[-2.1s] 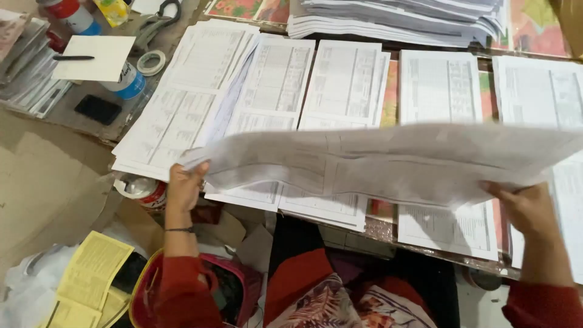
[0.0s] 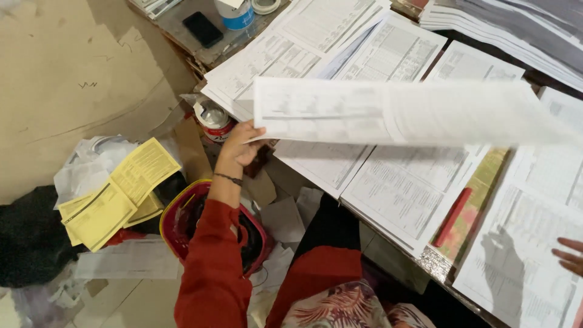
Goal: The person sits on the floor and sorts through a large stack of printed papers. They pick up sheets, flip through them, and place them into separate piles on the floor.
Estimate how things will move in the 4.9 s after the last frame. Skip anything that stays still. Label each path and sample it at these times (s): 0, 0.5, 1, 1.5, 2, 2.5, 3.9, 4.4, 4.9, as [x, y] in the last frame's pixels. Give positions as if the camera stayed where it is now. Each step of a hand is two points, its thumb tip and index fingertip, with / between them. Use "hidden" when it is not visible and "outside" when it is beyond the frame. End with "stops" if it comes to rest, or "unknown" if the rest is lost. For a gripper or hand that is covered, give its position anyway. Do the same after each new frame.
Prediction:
bunch of printed sheets: [392, 113] [295, 28] [281, 45] [285, 43] [290, 41] [295, 39] stops
bunch of printed sheets: hidden hidden outside outside outside outside [489, 154] [490, 163] [534, 96]
left hand: [267, 127]/[271, 119] [242, 91]/[239, 79] [226, 101]/[217, 100] [529, 255]/[548, 237] outside [553, 314]/[575, 289] [371, 195]/[373, 193] [318, 168]/[319, 167] [368, 201]/[373, 199]

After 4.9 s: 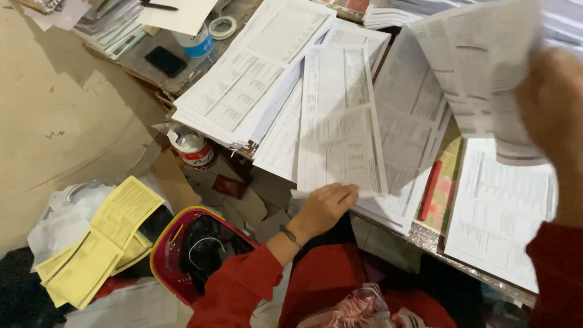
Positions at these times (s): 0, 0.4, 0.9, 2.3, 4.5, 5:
bunch of printed sheets: [478, 77] [387, 125] [358, 146] [406, 162] [401, 175] [263, 56]
left hand: [352, 197]/[355, 194] [307, 228]/[302, 209] [298, 215]/[301, 205] [261, 130]/[229, 136] [278, 162]/[283, 152] [210, 127]/[209, 118]
right hand: [536, 66]/[537, 80] [331, 186]/[319, 184] [309, 223]/[301, 215] outside unknown

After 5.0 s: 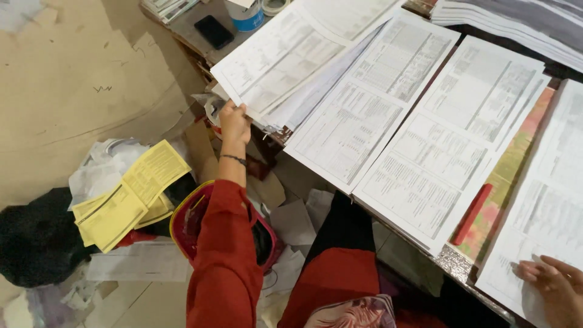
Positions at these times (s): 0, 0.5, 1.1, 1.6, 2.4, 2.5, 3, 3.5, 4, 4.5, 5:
bunch of printed sheets: hidden hidden outside outside outside outside outside [503, 143] [546, 148] [507, 98] [443, 159]
left hand: [245, 104]/[245, 94] [250, 103]/[251, 96] [428, 156]/[443, 144] outside [489, 291]/[519, 273] [483, 281]/[509, 277] [444, 225]/[447, 192] [398, 200]/[400, 198] [339, 159]/[343, 152] [399, 238]/[404, 242] [325, 197]/[348, 197]
right hand: [543, 265]/[542, 259] [541, 260]/[538, 258] outside outside outside outside outside [406, 212]/[407, 201] outside [480, 140]/[472, 134] [364, 215]/[353, 205]

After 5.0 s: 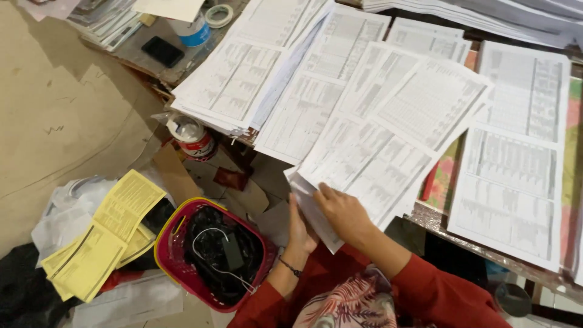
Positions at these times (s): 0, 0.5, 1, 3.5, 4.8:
bunch of printed sheets: [387, 137] [359, 149] [378, 179] [257, 43] hidden
left hand: [290, 192]/[313, 189] [277, 200]/[269, 188] [240, 161]/[242, 150] [205, 115]/[204, 108] [423, 134]/[437, 122]
right hand: [327, 201]/[315, 193] [412, 181]/[410, 168] [536, 183]/[529, 177] [534, 200]/[525, 192] outside

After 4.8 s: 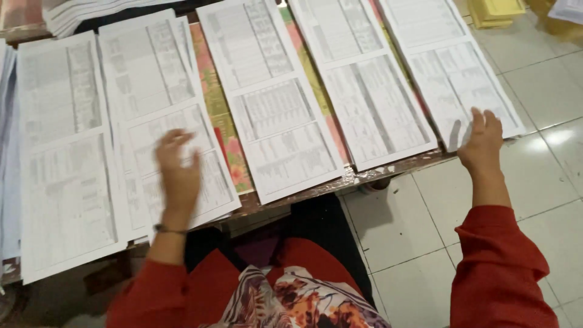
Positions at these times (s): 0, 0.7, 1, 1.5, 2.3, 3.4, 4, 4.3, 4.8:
bunch of printed sheets: [442, 50] [430, 50] [381, 66] [343, 53] [203, 80] [206, 33] [133, 158] [163, 160] [161, 176]
left hand: [194, 150]/[192, 134] [363, 166]/[365, 157] [362, 152]/[367, 141] [276, 201]/[274, 187] [174, 220]/[176, 221] [148, 228]/[150, 220] [128, 264]/[148, 254] [148, 269]/[160, 267] [130, 284]/[122, 269]
right hand: [466, 140]/[477, 109] [432, 108]/[425, 104] [389, 156]/[383, 152] [342, 121]/[334, 125] [192, 166]/[184, 163] [255, 76]/[245, 70] [144, 257]/[135, 260] [176, 250]/[152, 249] [196, 214]/[174, 200]

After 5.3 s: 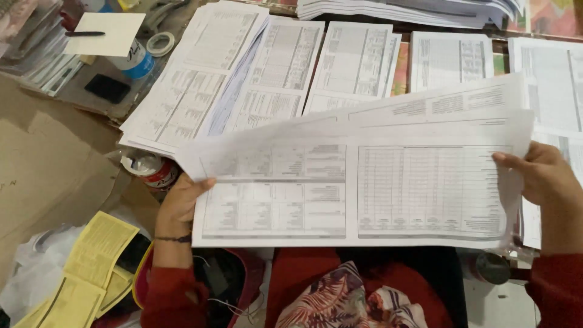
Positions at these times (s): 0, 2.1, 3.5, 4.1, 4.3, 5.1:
bunch of printed sheets: [351, 178] [277, 74] hidden hidden [203, 70] [203, 70]
bunch of printed sheets: outside outside outside outside outside [510, 126]
left hand: [214, 182]/[222, 167] [177, 156]/[176, 147] [434, 158]/[442, 145] [529, 230]/[536, 228] [550, 215]/[561, 214] [426, 184]/[433, 164]
right hand: [497, 153]/[495, 148] [476, 179]/[472, 162] outside outside [565, 234]/[563, 224] [463, 196]/[462, 186]

